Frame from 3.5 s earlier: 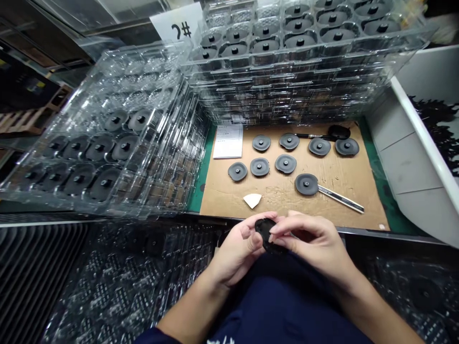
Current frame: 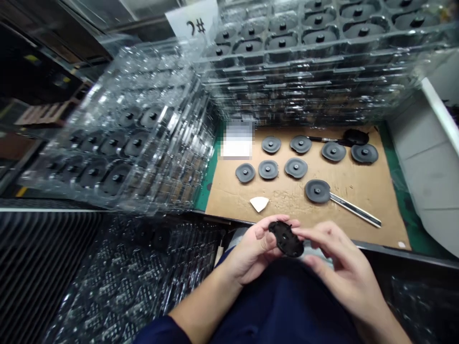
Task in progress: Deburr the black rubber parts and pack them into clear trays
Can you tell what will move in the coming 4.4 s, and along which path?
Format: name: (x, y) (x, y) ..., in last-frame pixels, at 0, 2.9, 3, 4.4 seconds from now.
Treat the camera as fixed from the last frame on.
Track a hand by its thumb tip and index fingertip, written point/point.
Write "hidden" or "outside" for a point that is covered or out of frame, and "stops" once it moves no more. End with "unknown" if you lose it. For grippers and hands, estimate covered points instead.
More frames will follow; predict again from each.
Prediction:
black rubber oval part: (286, 239) (108, 116) stops
black rubber oval part: hidden hidden (292, 247) (233, 200)
white wedge sponge: (259, 204) (259, 204) (259, 204) (244, 207)

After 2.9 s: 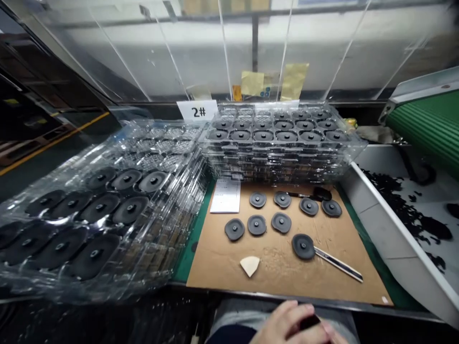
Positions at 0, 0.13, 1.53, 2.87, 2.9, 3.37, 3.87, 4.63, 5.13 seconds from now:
black rubber oval part: hidden (297, 327) (226, 267) (244, 300) (245, 296) (260, 312) (264, 314) (233, 283) (248, 298)
white wedge sponge: (250, 266) (250, 266) (236, 270) (242, 327) (244, 313) (261, 288) (263, 268) (234, 308) (263, 286)

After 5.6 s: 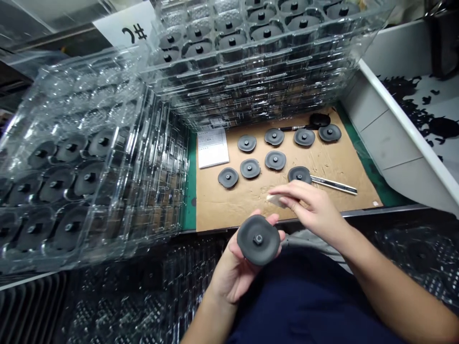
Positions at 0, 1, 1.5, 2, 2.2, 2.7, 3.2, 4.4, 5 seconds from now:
black rubber oval part: (258, 240) (235, 235) (224, 233) (206, 232) (204, 241) (224, 245) (254, 228) (335, 238) (326, 246)
white wedge sponge: (274, 199) (263, 216) (266, 215) (220, 234) (218, 250) (253, 201) (260, 201) stops
right hand: (282, 203)/(267, 200) (270, 222)/(253, 222) (270, 206)/(263, 204) (218, 244)/(204, 239) (232, 255)/(211, 248) (257, 200)/(247, 194) (289, 231)/(275, 226) (318, 243)/(307, 222) (313, 249)/(315, 239)

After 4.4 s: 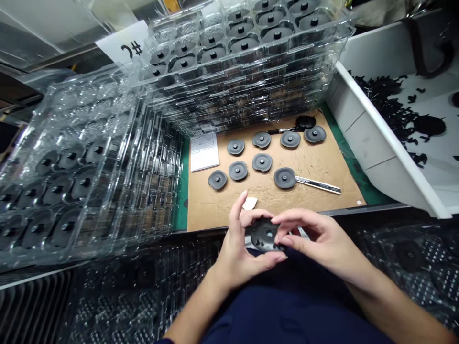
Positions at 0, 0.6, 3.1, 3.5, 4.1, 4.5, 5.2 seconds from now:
black rubber oval part: (267, 234) (272, 240) hidden (22, 169) stops
black rubber oval part: hidden hidden outside outside (222, 226) (205, 213) (214, 209)
white wedge sponge: (250, 203) (250, 203) (250, 203) (250, 203) (250, 203) (235, 218) (221, 203)
left hand: (285, 262)/(244, 195) (281, 275)/(244, 194) unknown
right hand: (284, 242)/(275, 223) (278, 247)/(282, 238) unknown

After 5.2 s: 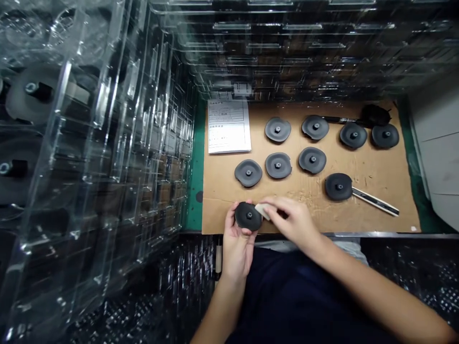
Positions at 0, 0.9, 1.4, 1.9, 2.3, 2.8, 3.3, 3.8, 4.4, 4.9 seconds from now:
black rubber oval part: (249, 216) (286, 278) (320, 304) (307, 288) (297, 276) (283, 271) (297, 286) (337, 298) (364, 292) (356, 301)
white wedge sponge: (263, 210) (299, 334) (312, 293) (323, 259) (303, 232) (291, 292) (309, 280) (327, 231) (380, 272) (351, 231)
left hand: (248, 226)/(237, 206) (301, 301)/(281, 239) (333, 332)/(303, 254) unknown
right hand: (264, 223)/(254, 219) (307, 321)/(287, 309) (369, 336)/(336, 317) (348, 272)/(317, 259) (306, 235)/(295, 224) (299, 305)/(272, 292) (350, 303)/(315, 292) (334, 232)/(320, 218) (405, 300)/(373, 294) (367, 240)/(356, 221)

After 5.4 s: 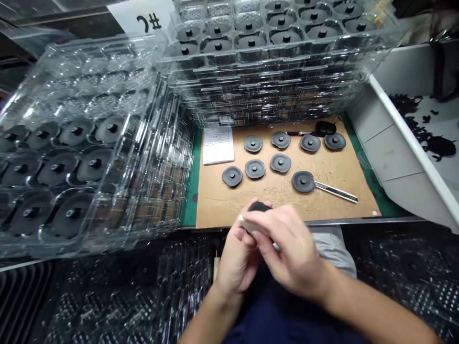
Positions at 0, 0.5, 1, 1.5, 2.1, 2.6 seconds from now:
black rubber oval part: (258, 212) (257, 231) (244, 247) (234, 237) (249, 238) (286, 242)
white wedge sponge: (252, 226) (273, 226) (264, 210) (260, 201) stops
left hand: (255, 230)/(252, 202) (247, 246)/(254, 207) (238, 241)/(257, 224) (211, 229)/(245, 218) (265, 254)/(224, 221) (285, 265)/(286, 239)
right hand: (273, 232)/(257, 215) (279, 234)/(262, 222) (248, 226)/(233, 220) (272, 217)/(260, 211) (288, 231)/(280, 223) (298, 235)/(291, 221)

